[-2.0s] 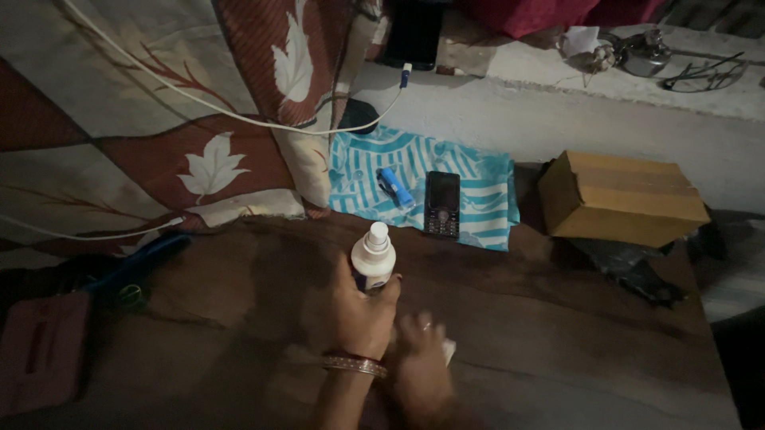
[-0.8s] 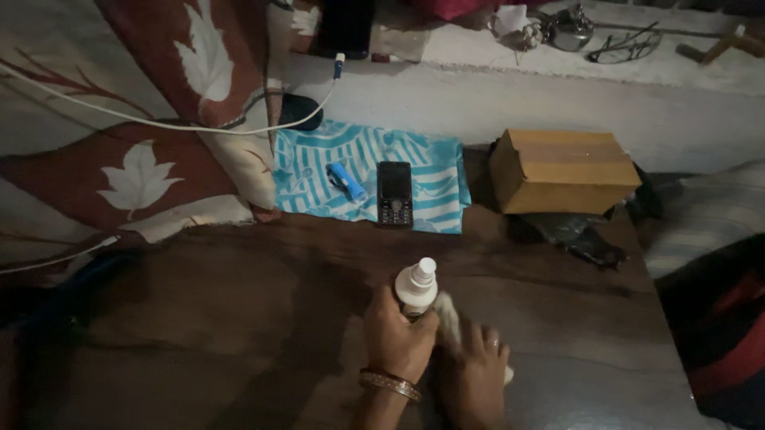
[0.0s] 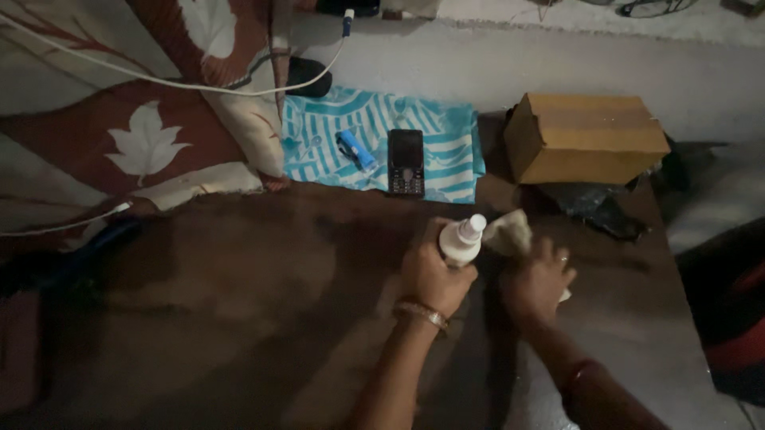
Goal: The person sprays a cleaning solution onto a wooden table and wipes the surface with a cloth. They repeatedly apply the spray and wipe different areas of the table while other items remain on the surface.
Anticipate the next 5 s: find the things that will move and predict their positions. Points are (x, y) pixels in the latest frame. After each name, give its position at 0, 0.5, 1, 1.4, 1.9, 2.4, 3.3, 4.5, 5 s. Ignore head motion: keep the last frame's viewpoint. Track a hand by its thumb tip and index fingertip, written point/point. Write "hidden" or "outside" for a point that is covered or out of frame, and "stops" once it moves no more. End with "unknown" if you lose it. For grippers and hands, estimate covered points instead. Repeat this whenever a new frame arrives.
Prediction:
white spray bottle: (460, 242) (467, 214) (460, 216) (462, 222) (461, 219) (459, 223) (371, 231) (164, 276) (175, 265)
off-white wiping cloth: (519, 245) (545, 251) (530, 248) (510, 281) (579, 295) (598, 284) (425, 290) (258, 370) (374, 229)
left hand: (470, 260)/(457, 229) (476, 240)/(458, 202) (474, 242)/(457, 207) (476, 246)/(463, 206) (476, 248)/(459, 207) (476, 248)/(461, 208) (394, 251)/(376, 215) (209, 283)/(182, 255) (218, 277)/(197, 246)
right hand: (512, 266)/(518, 243) (530, 265)/(535, 240) (524, 266)/(527, 238) (506, 309)/(510, 267) (555, 306)/(573, 281) (578, 296)/(593, 265) (424, 311)/(421, 280) (238, 399)/(220, 387) (379, 257)/(375, 224)

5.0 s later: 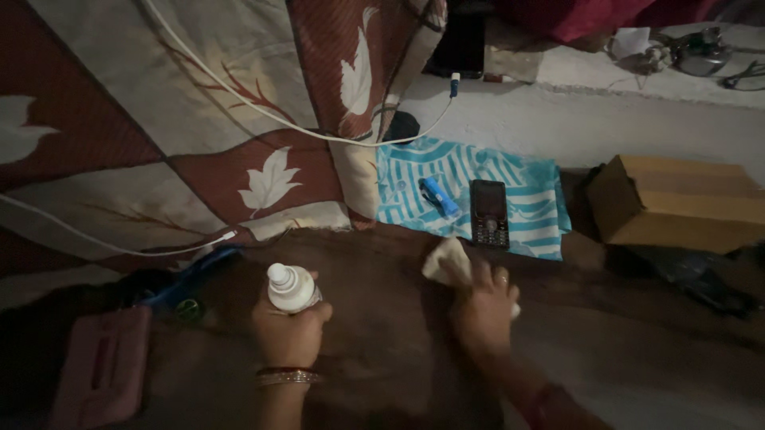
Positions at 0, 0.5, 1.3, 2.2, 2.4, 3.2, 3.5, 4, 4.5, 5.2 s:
white spray bottle: (293, 290) (404, 279) (588, 313) (645, 330) (620, 326) (607, 324) (581, 316) (497, 317) (427, 303) (362, 275)
off-white wiping cloth: (460, 271) (540, 305) (724, 371) (686, 386) (754, 379) outside (628, 391) (632, 330) (562, 295) (444, 268)
left hand: (327, 306)/(311, 274) (428, 302)/(417, 269) (603, 340)/(599, 306) (666, 361)/(658, 321) (641, 356)/(627, 309) (630, 344)/(615, 306) (601, 341)/(593, 304) (522, 341)/(513, 305) (450, 328)/(443, 292) (383, 298)/(379, 266)
right hand: (463, 300)/(462, 267) (542, 328)/(551, 303) (695, 382)/(713, 369) (685, 408)/(687, 372) (723, 394)/(739, 360) (762, 402)/outside (646, 394)/(665, 370) (620, 364)/(625, 328) (559, 330)/(566, 311) (447, 297)/(433, 259)

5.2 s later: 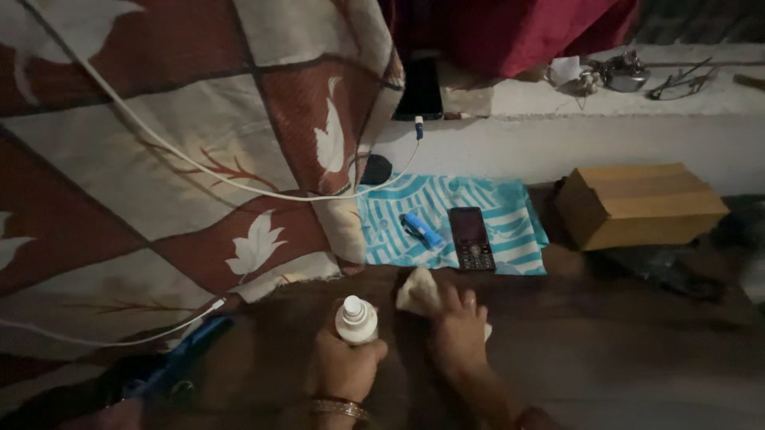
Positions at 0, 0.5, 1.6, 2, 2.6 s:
white spray bottle: (356, 324) (390, 303) (479, 387) (491, 380) (457, 361)
off-white wiping cloth: (430, 300) (520, 312) (577, 341) (610, 330) (566, 311)
left hand: (381, 343)/(371, 312) (416, 331)/(394, 308) (500, 396)/(490, 343) (507, 389)/(494, 333) (468, 380)/(451, 314)
right hand: (439, 328)/(419, 292) (519, 344)/(526, 313) (575, 371)/(567, 324) (596, 360)/(594, 318) (562, 331)/(558, 298)

